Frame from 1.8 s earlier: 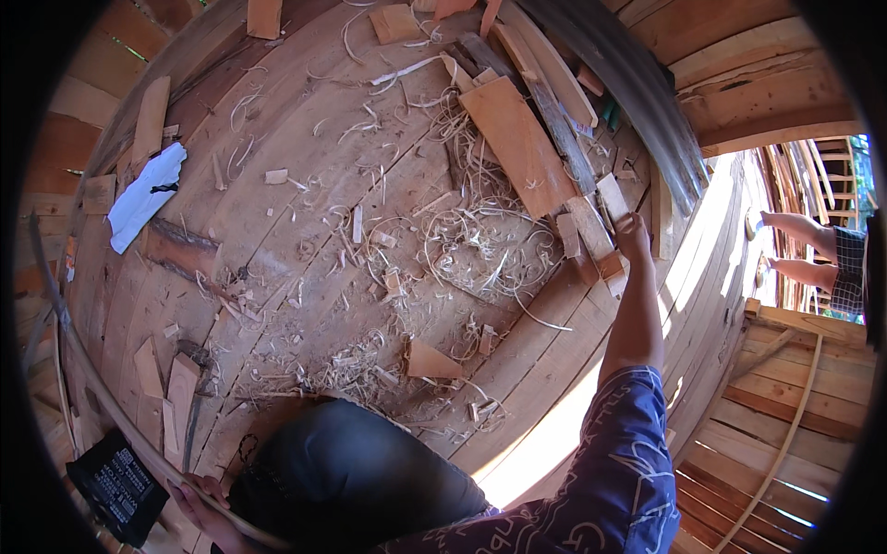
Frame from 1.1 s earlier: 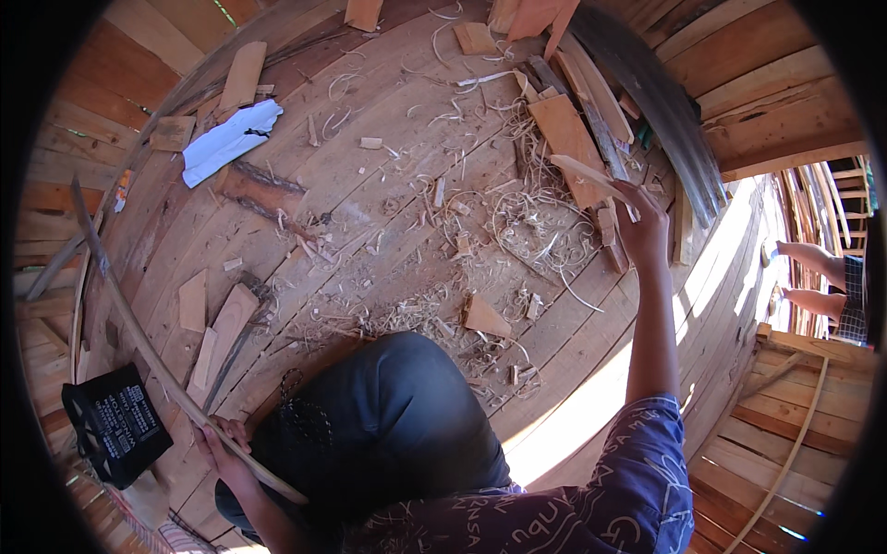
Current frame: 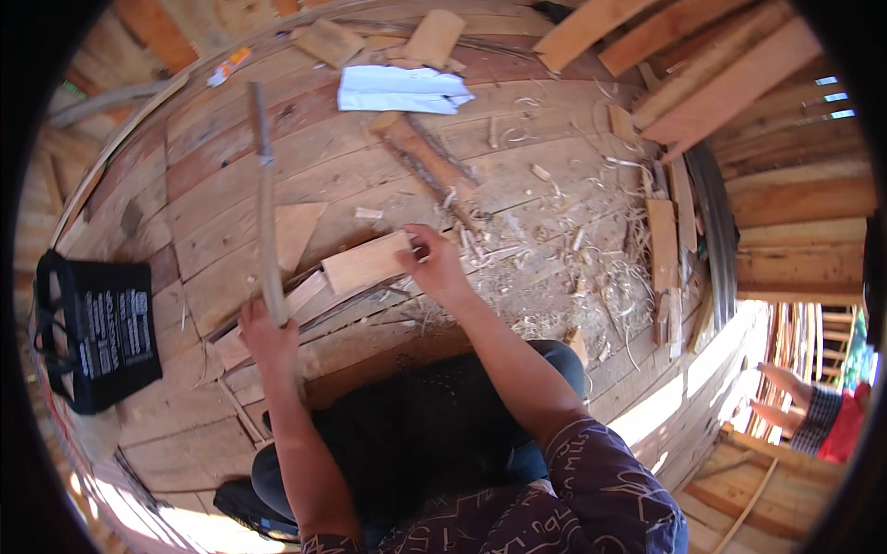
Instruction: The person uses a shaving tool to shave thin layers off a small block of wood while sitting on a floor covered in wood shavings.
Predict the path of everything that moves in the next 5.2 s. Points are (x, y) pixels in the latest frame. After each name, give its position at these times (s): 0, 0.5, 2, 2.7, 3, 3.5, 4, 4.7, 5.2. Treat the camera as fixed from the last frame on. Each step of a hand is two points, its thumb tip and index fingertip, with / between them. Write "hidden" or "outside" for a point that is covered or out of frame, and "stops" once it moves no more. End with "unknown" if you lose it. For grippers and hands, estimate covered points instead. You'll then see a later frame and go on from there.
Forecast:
long-handled shaving knife: (268, 222) (224, 240) (246, 232) (261, 179) (328, 128) (497, 217) (462, 251) (441, 251) (434, 245)
small rectangular wood block: (369, 263) (331, 268) (349, 265) (349, 265) (338, 267) (345, 254) (337, 256) (336, 258) (339, 251)
narrow pale wood strip: (304, 294) (304, 294) (319, 286) (530, 237) stops
left hand: (286, 322)/(264, 301) (244, 329)/(223, 311) (298, 310)/(287, 288) (345, 295)/(343, 288) (366, 301)/(346, 271) (353, 279)/(323, 250) (356, 268)/(314, 245) (358, 265)/(318, 241) (356, 258)/(316, 241)
right hand: (398, 255)/(404, 230) (353, 289)/(358, 231) (359, 311)/(356, 283) (363, 363)/(348, 321) (394, 276)/(394, 270) (561, 274)/(563, 262) (535, 308)/(538, 304) (526, 302)/(530, 296) (523, 300)/(528, 296)

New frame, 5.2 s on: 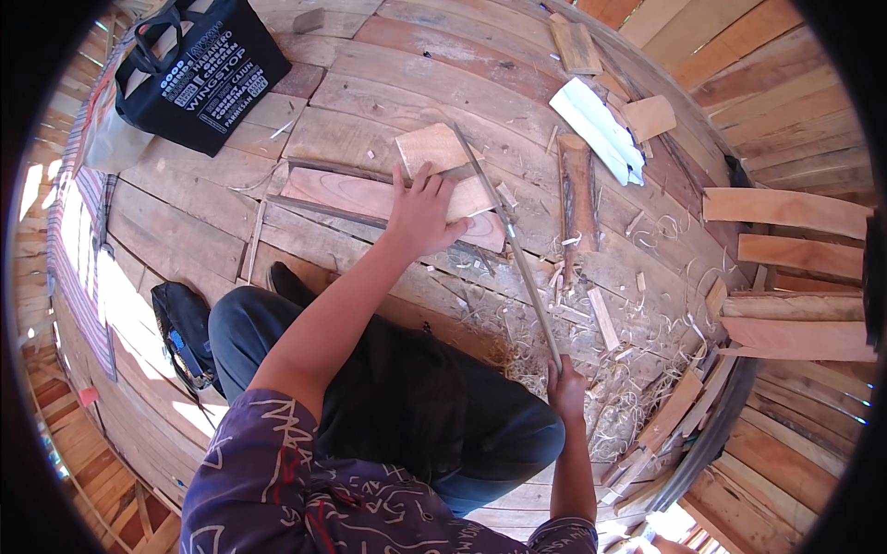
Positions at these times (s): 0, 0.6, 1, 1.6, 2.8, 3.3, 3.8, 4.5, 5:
long-handled shaving knife: (523, 263) (540, 290) (525, 270) (535, 286) (525, 269) (525, 283) (537, 287) stops
right hand: (551, 362)/(556, 362) (559, 387)/(563, 385) (553, 373)/(557, 373) (559, 386)/(563, 386) (549, 374)/(554, 374) (552, 384)/(557, 384) (561, 389)/(565, 388) stops

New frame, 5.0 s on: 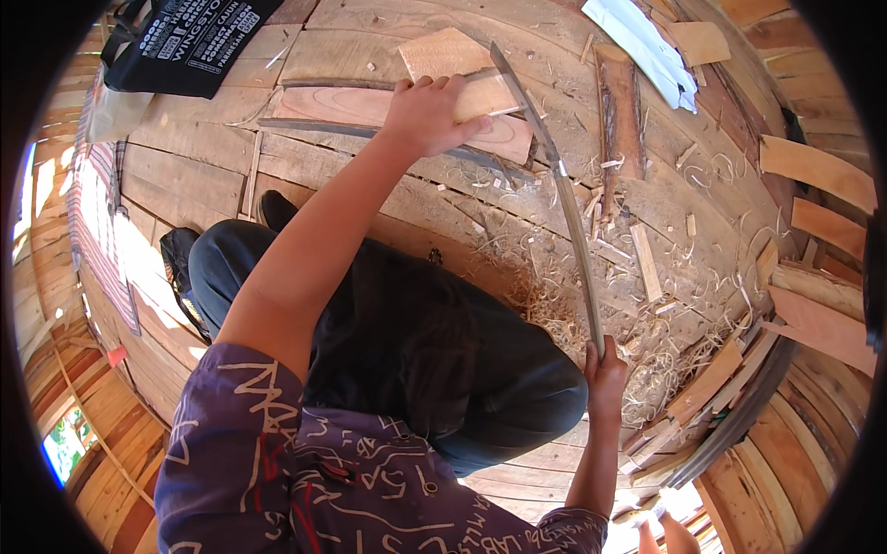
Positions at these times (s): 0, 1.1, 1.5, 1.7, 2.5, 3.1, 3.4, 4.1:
long-handled shaving knife: (571, 211) (564, 204) (575, 221) (567, 188) (571, 195) (572, 188) stops
right hand: (589, 342)/(595, 341) (583, 331)/(588, 329) (588, 345)/(592, 345) (587, 324)/(592, 324) (587, 328)/(594, 326) (593, 328)/(598, 327) (583, 313)/(587, 312) (592, 319)/(597, 319)

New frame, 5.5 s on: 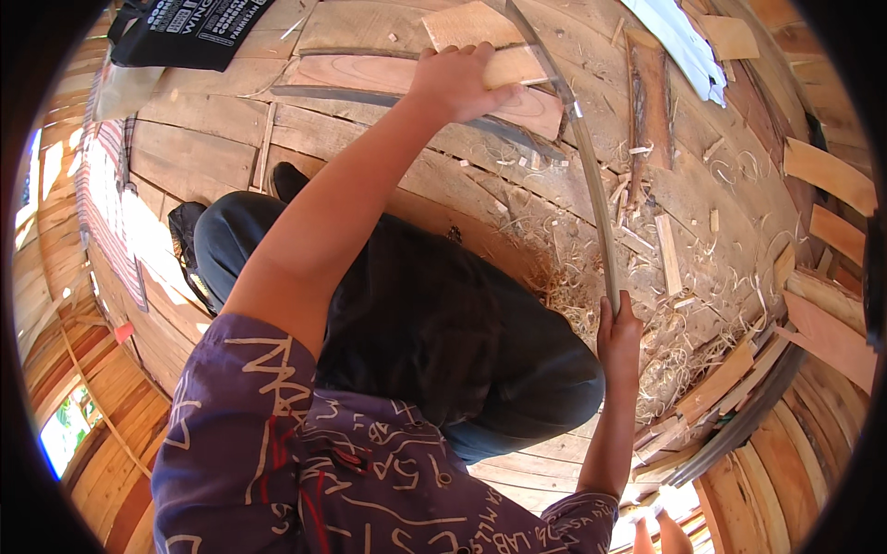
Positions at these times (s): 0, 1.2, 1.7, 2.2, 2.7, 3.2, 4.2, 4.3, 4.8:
long-handled shaving knife: (590, 162) (611, 214) (591, 192) (598, 173) (594, 177) (597, 176) (610, 193) (604, 183) (610, 193)
right hand: (605, 304)/(610, 306) (609, 340)/(613, 340) (597, 317)/(606, 313) (580, 178)/(586, 173) (584, 176)/(590, 175) (586, 175)/(591, 176) (593, 187)/(598, 188) (591, 183)/(596, 185) (597, 193)/(602, 189)

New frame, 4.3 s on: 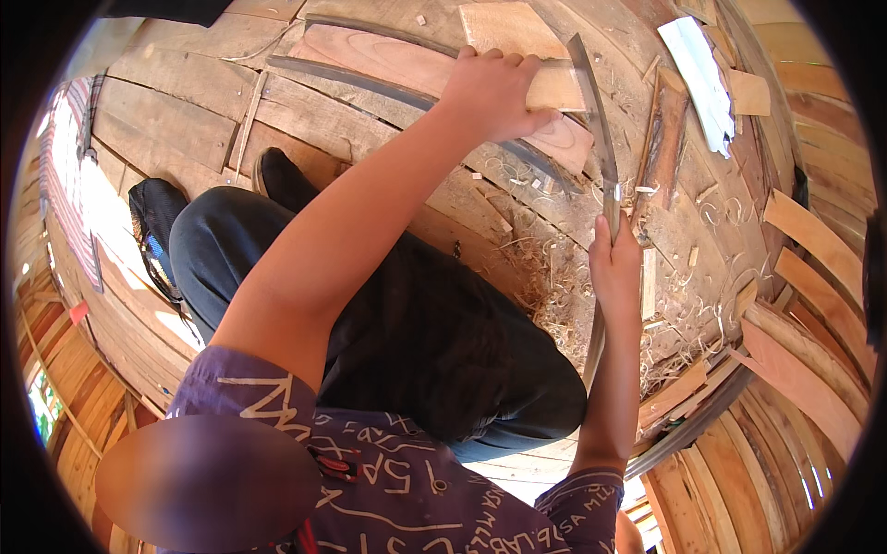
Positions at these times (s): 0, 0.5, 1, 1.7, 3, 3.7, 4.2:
long-handled shaving knife: (611, 219) (613, 227) (616, 227) (619, 244) (613, 239) (609, 233) (607, 247)
right hand: (601, 218)/(601, 217) (603, 227)/(605, 220) (602, 225)/(603, 221) (606, 239)/(606, 232) (600, 235)/(599, 234) (596, 228)/(593, 229) (595, 244)/(594, 243)

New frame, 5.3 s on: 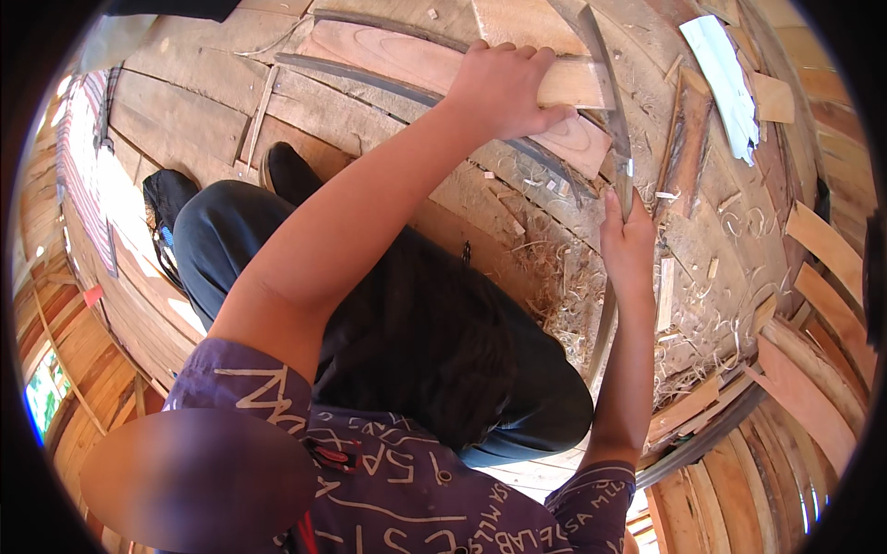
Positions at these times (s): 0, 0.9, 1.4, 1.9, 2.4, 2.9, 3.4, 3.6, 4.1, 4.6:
long-handled shaving knife: (625, 199) (630, 238) (628, 205) (654, 261) (608, 233) (605, 235) (604, 236) (599, 237) (599, 238) (620, 242)
small rectangular wood block: (559, 84) (557, 80) (562, 81) (556, 82) (557, 93) (555, 104) (554, 101) stops
left hand: (563, 109)/(543, 60) (563, 107)/(539, 60) (564, 108)/(544, 60) (558, 110)/(539, 61) (554, 118)/(538, 67) (527, 164)/(553, 70) (522, 159)/(551, 71) stops
right hand: (612, 196)/(613, 195) (615, 237)/(617, 236) (611, 202)/(611, 202) (635, 253)/(626, 257) (595, 229)/(594, 231) (592, 232)/(592, 235) (590, 235)/(589, 240) (587, 235)/(587, 240) (587, 237)/(589, 242) (604, 242)/(603, 248)

